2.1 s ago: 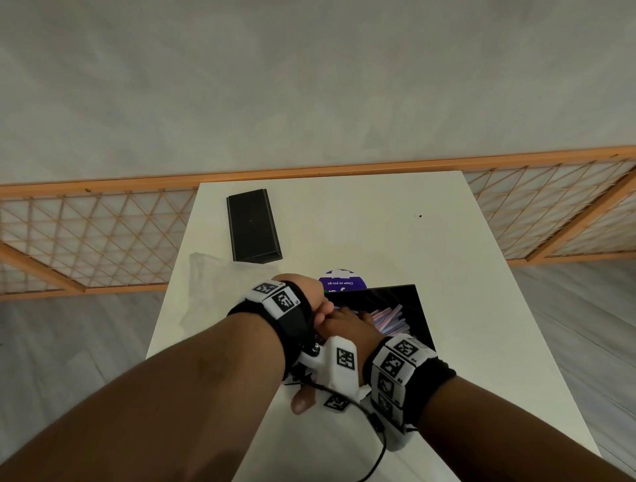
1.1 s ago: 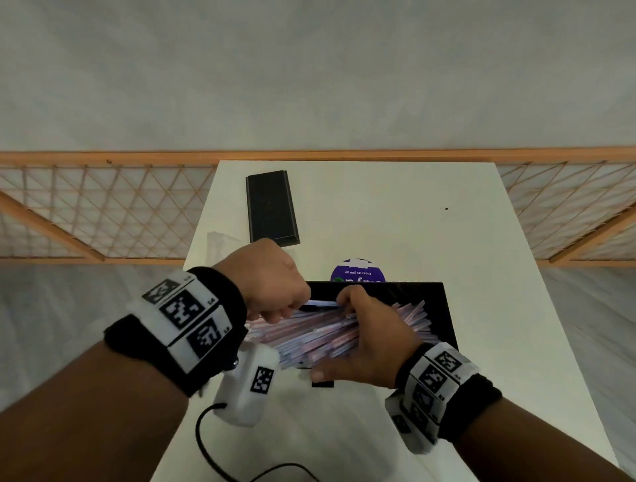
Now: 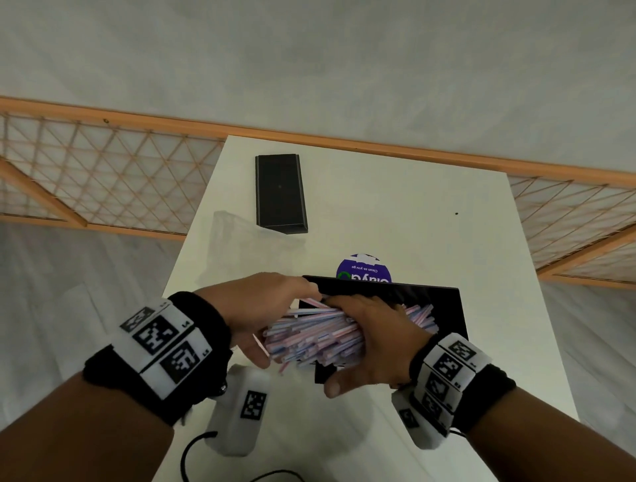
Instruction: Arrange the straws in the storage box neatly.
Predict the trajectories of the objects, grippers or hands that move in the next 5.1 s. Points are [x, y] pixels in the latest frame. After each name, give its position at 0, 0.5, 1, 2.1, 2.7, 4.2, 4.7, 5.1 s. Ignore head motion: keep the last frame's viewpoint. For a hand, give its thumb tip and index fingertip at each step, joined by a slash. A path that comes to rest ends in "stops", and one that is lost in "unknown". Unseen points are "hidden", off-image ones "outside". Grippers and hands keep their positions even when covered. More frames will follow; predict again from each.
bundle of pink and blue wrapped straws: [343, 331] [364, 324] [353, 322] [363, 320] [364, 312] [364, 323] [361, 315] [361, 317]
left hand: [321, 293]/[325, 310] [305, 290]/[335, 300] [314, 253]/[311, 281] [300, 243]/[293, 251] [306, 252]/[293, 270] [314, 252]/[292, 271] [324, 260]/[288, 265] [313, 250]/[286, 267]
right hand: [326, 395]/[318, 302] [308, 331]/[338, 291] [359, 346]/[374, 290] [374, 391]/[379, 344] [353, 380]/[355, 336] [319, 366]/[347, 319] [346, 374]/[365, 330] [344, 370]/[365, 326]

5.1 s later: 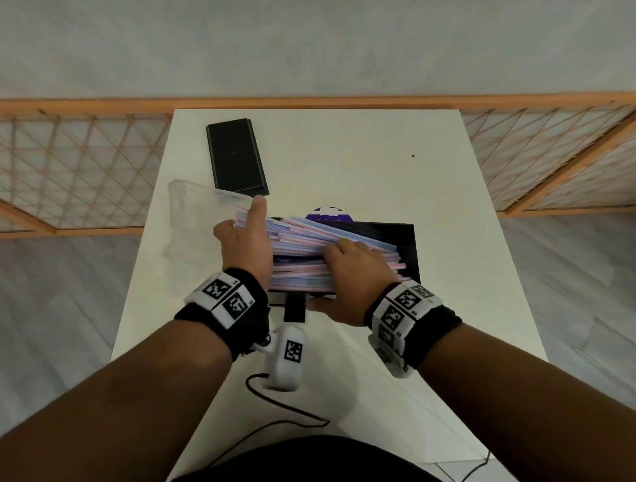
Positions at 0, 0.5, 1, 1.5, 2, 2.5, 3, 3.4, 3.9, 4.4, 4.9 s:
left hand: [258, 196]/[241, 221] [243, 181]/[261, 198] [239, 182]/[250, 191] [231, 194]/[234, 208] [243, 179]/[239, 205] [241, 191]/[251, 208] [237, 194]/[235, 205] [251, 189]/[272, 223] [280, 193]/[271, 192] [306, 228]/[307, 226] [296, 246]/[304, 243]
right hand: [307, 305]/[325, 265] [322, 297]/[339, 248] [291, 299]/[305, 245] [276, 303]/[304, 268] [279, 280]/[303, 251] [296, 277]/[313, 240] [263, 279]/[296, 254] [273, 268]/[304, 251] [309, 313]/[328, 248] [310, 302]/[328, 249] [279, 283]/[291, 231]

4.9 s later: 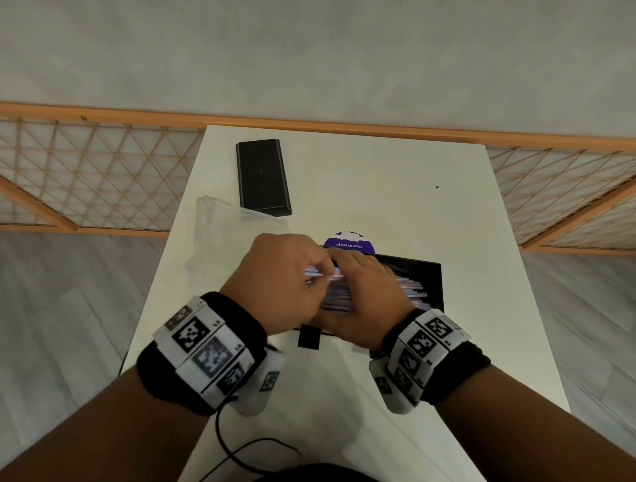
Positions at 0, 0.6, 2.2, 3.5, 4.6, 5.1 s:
bundle of pink and blue wrapped straws: [348, 291] [344, 291] [369, 280] [366, 284] hidden hidden
left hand: [327, 279]/[334, 276] [308, 252]/[300, 261] [339, 252]/[326, 244] [348, 249]/[345, 246] [356, 207]/[352, 233] unknown
right hand: [304, 314]/[318, 259] [328, 288]/[332, 272] [362, 347]/[343, 280] [349, 344]/[340, 287] [333, 334]/[342, 274] unknown

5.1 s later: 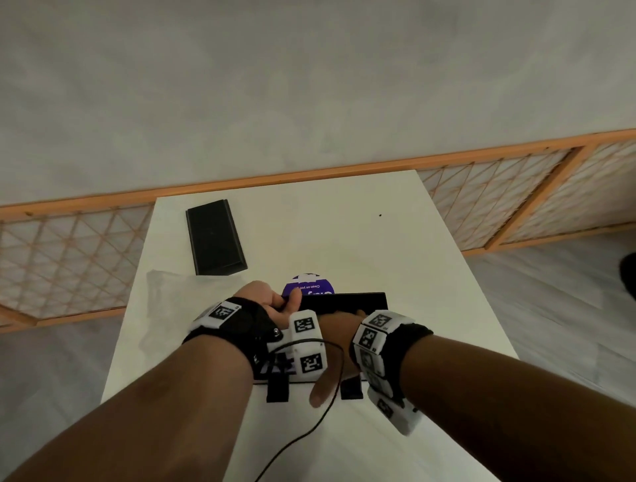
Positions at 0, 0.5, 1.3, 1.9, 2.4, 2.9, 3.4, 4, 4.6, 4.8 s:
bundle of pink and blue wrapped straws: hidden hidden [295, 344] [318, 348] [316, 352] [315, 350] [313, 368] [309, 379] stops
black rectangular storage box: [313, 340] [313, 340] [310, 342] [313, 341] [313, 343] [313, 345] [311, 358] [310, 372] stops

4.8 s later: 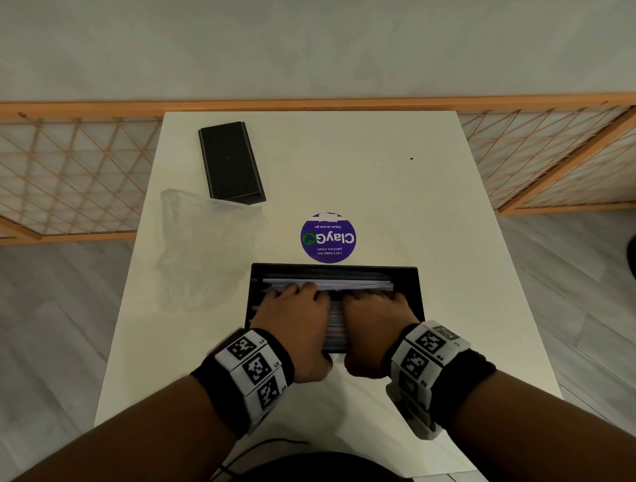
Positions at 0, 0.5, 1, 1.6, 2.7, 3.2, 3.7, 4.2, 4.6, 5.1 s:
left hand: [331, 353]/[329, 303] [327, 349]/[315, 305] [327, 355]/[321, 311] [324, 350]/[319, 308] [320, 346]/[320, 305] [315, 346]/[309, 311] [321, 348]/[326, 307] [317, 350]/[314, 316] [316, 350]/[318, 324] [319, 354]/[314, 322]
right hand: [347, 356]/[341, 310] [351, 355]/[352, 326] [342, 360]/[337, 320] [340, 357]/[331, 318] [344, 353]/[328, 307] [349, 352]/[346, 327] [343, 356]/[331, 323] [346, 355]/[339, 328] [343, 358]/[340, 331] [341, 356]/[339, 335]

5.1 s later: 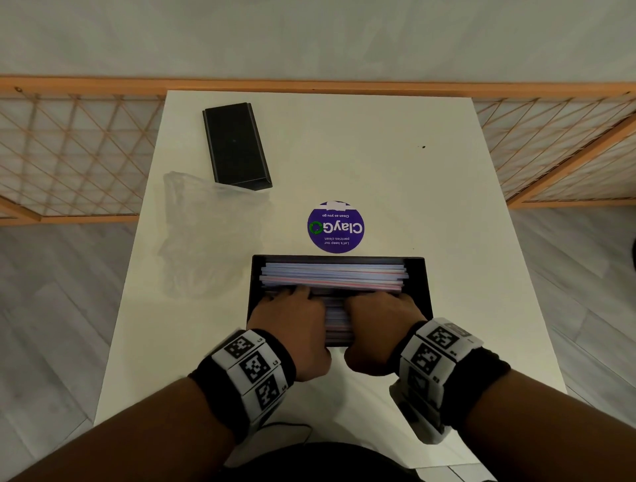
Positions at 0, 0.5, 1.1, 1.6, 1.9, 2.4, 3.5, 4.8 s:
left hand: [327, 345]/[322, 313] [332, 338]/[337, 307] [337, 351]/[336, 315] [319, 342]/[314, 321] [319, 339]/[315, 321] [322, 342]/[325, 314] [327, 340]/[337, 310] [319, 338]/[312, 330]
right hand: [350, 348]/[347, 326] [347, 347]/[342, 327] [350, 349]/[346, 334] [355, 344]/[354, 325] [356, 343]/[354, 318] [354, 346]/[344, 324] [351, 343]/[340, 323] [361, 344]/[358, 336]

